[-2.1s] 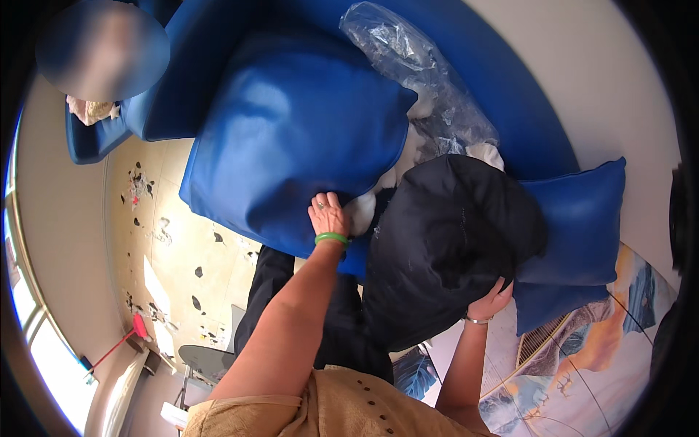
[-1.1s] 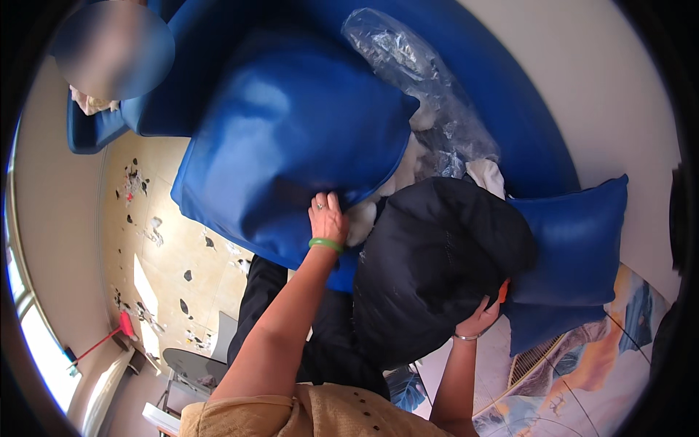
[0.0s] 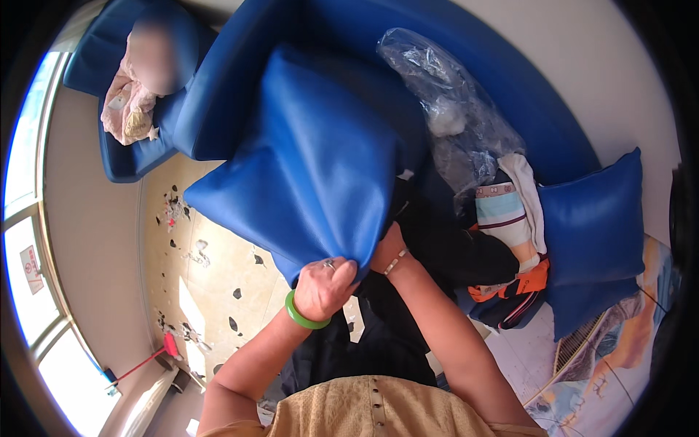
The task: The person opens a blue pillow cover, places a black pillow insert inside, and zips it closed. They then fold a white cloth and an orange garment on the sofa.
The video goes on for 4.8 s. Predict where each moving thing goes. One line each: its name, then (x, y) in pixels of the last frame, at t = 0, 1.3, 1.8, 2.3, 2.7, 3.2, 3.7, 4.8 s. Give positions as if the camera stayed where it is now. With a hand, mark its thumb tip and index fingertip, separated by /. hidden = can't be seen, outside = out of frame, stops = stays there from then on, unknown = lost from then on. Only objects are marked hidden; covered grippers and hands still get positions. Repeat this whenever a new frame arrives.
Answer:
blue leather pillow cover: (311, 169) (265, 138) (282, 141) (284, 142) (294, 137) (284, 130) (301, 138) (307, 147)
black pillow insert: (442, 240) (398, 186) (405, 195) (408, 225) (394, 193) (400, 210) (398, 231) (420, 222)
left hand: (345, 269)/(344, 260) (274, 239)/(272, 222) (319, 217)/(314, 171) (329, 238)/(338, 194) (323, 223)/(335, 177) (325, 185)/(317, 146) (337, 207)/(336, 188) (384, 235)/(392, 207)
right hand: (346, 244)/(348, 239) (287, 133)/(290, 126) (334, 233)/(358, 186) (303, 198)/(313, 179) (395, 206)/(434, 161) (363, 206)/(376, 171) (326, 185)/(314, 183) (420, 197)/(416, 194)

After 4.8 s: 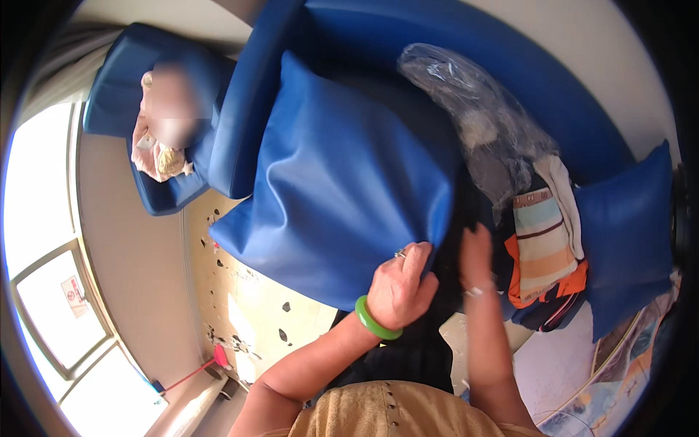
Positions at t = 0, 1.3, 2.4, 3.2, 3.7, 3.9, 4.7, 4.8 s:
blue leather pillow cover: (344, 191) (342, 195) (324, 151) (290, 184) (300, 151) (300, 147) (340, 175) (339, 170)
black pillow insert: (459, 246) (486, 232) (392, 267) (374, 267) (363, 266) (358, 273) (318, 301) (333, 307)
left hand: (423, 271)/(429, 247) (394, 274)/(377, 246) (310, 226)/(296, 202) (293, 260)/(279, 251) (283, 240)/(263, 199) (272, 237)/(247, 186) (241, 204)/(246, 197) (241, 204)/(246, 193)
right hand: (458, 222)/(455, 218) (378, 278)/(374, 257) (300, 318)/(346, 244) (304, 264)/(326, 244) (295, 253)/(333, 218) (277, 257)/(329, 217) (302, 277)/(334, 258) (349, 251)/(382, 219)

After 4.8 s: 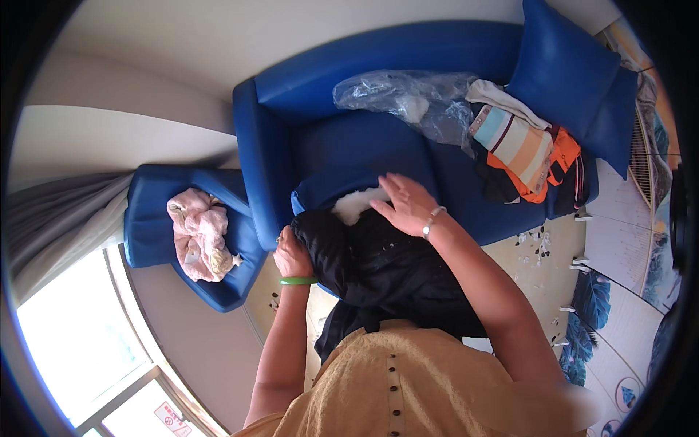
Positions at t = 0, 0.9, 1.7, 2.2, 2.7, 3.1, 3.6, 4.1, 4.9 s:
blue leather pillow cover: (339, 184) (360, 205) (353, 195) (369, 195) (363, 207) (367, 212) (369, 214) (360, 183) (371, 197)
black pillow insert: (388, 268) (369, 283) (369, 275) (392, 271) (386, 282) (398, 282) (409, 274) (416, 252) (386, 282)
small wad of white stuffing: (412, 107) (412, 107) (412, 107) (412, 107) (412, 107) (412, 107) (422, 108) (381, 178) (366, 230)
large clump of white stuffing: (358, 203) (353, 236) (363, 228) (363, 228) (363, 228) (363, 228) (363, 228) hidden hidden
left hand: (293, 237)/(292, 229) (296, 248)/(296, 244) (304, 240)/(301, 240) (307, 231)/(305, 226) (292, 248)/(293, 238) (306, 251)/(303, 241) (315, 254)/(314, 252) (328, 227)/(329, 206) (310, 235)/(310, 223)
right hand: (367, 212)/(375, 188) (369, 247)/(365, 241) (374, 209)/(374, 205) (424, 218)/(424, 199) (434, 242)/(430, 229) (422, 182)/(417, 176) (420, 123)/(418, 120) (400, 220)/(391, 200) (371, 242)/(376, 232)

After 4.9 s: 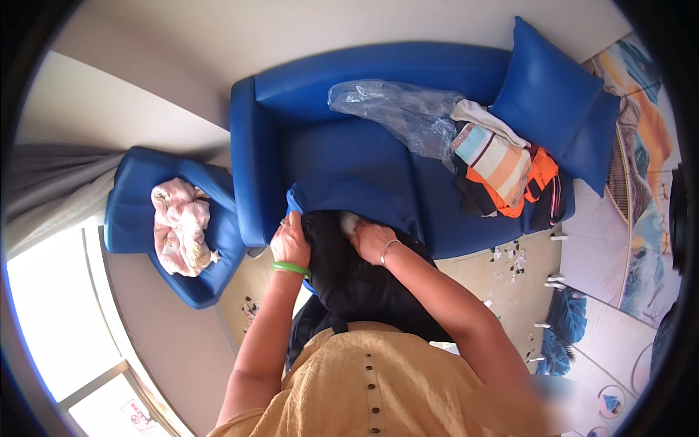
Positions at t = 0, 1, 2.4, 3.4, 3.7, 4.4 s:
blue leather pillow cover: (355, 199) (357, 185) (388, 205) (403, 240) (395, 226) (400, 227)
black pillow insert: (366, 279) (378, 251) (348, 226) (339, 222) (360, 236) (350, 230)
small wad of white stuffing: (351, 224) (363, 193) stops
left hand: (295, 227)/(296, 216) (306, 203)/(305, 204) (335, 256)/(340, 224) (343, 243)/(360, 222) (363, 270)/(379, 243) (360, 282)/(381, 263)
right hand: (353, 240)/(358, 231) (310, 234)/(305, 212) (346, 242)/(356, 211) (389, 294)/(388, 290) (394, 292)/(398, 285) (402, 272)/(408, 274)

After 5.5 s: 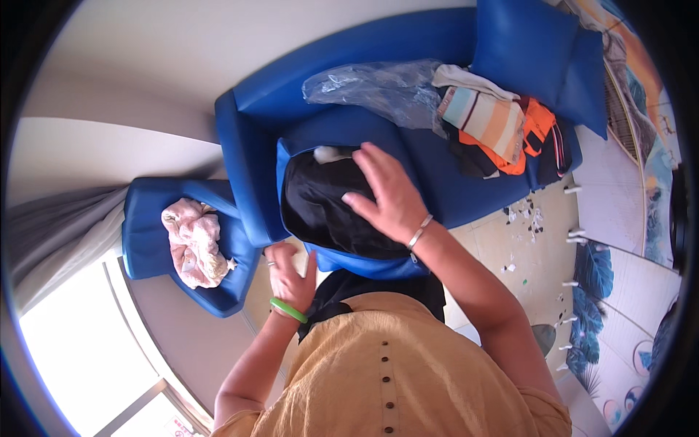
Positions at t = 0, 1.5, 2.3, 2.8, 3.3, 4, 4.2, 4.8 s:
blue leather pillow cover: (349, 202) (345, 221) (330, 215) (338, 202) (328, 199) (338, 194) (335, 195) (340, 172)
black pillow insert: (333, 205) (362, 225) (345, 226) (375, 232) (370, 241) (382, 253) (377, 250) (368, 223)
left hand: (314, 255)/(303, 250) (369, 224)/(366, 230) (326, 236)/(320, 235) (346, 219)/(343, 226) (352, 206)/(344, 210) (352, 189)/(343, 191) (347, 186)/(340, 191) (344, 149)/(335, 148)
right hand: (354, 204)/(362, 160) (380, 223)/(382, 207) (373, 218)/(374, 203) (362, 222)/(374, 200) (360, 229)/(361, 209) (399, 261)/(391, 260) (403, 268)/(393, 269) (385, 261)/(365, 255)

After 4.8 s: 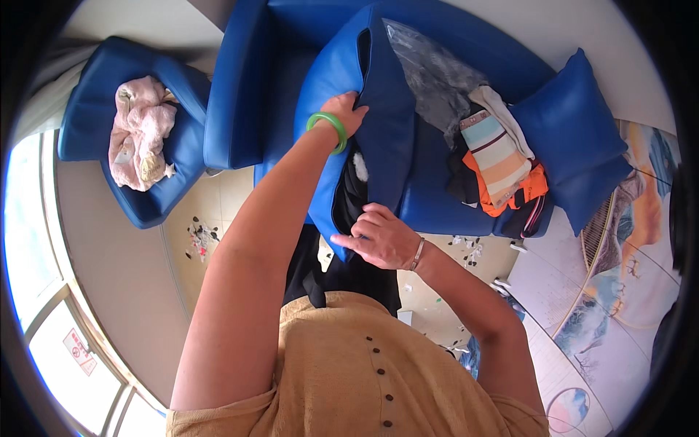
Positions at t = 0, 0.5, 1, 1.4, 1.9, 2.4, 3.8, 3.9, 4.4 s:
blue leather pillow cover: (355, 131) (360, 123) (368, 129) (371, 132) (357, 126) (353, 123) (334, 116) (334, 113) (298, 168)
black pillow insert: (349, 197) (347, 183) (342, 198) (331, 208) (350, 198) (348, 193) (323, 111) stops
left hand: (367, 107)/(355, 99) (359, 108)/(344, 97) (356, 115)/(339, 106) (356, 126)/(343, 117) (369, 112)/(354, 110) (367, 110)/(352, 106) (353, 221)/(321, 211) (354, 216)/(324, 208) (337, 253)/(314, 255)
right hand: (358, 249)/(343, 237) (349, 243)/(346, 228) (338, 234)/(348, 181) (325, 233)/(339, 196) (360, 244)/(353, 237) (351, 234)/(351, 229) (338, 198)/(345, 190) (337, 196)/(344, 188) (340, 225)/(353, 226)

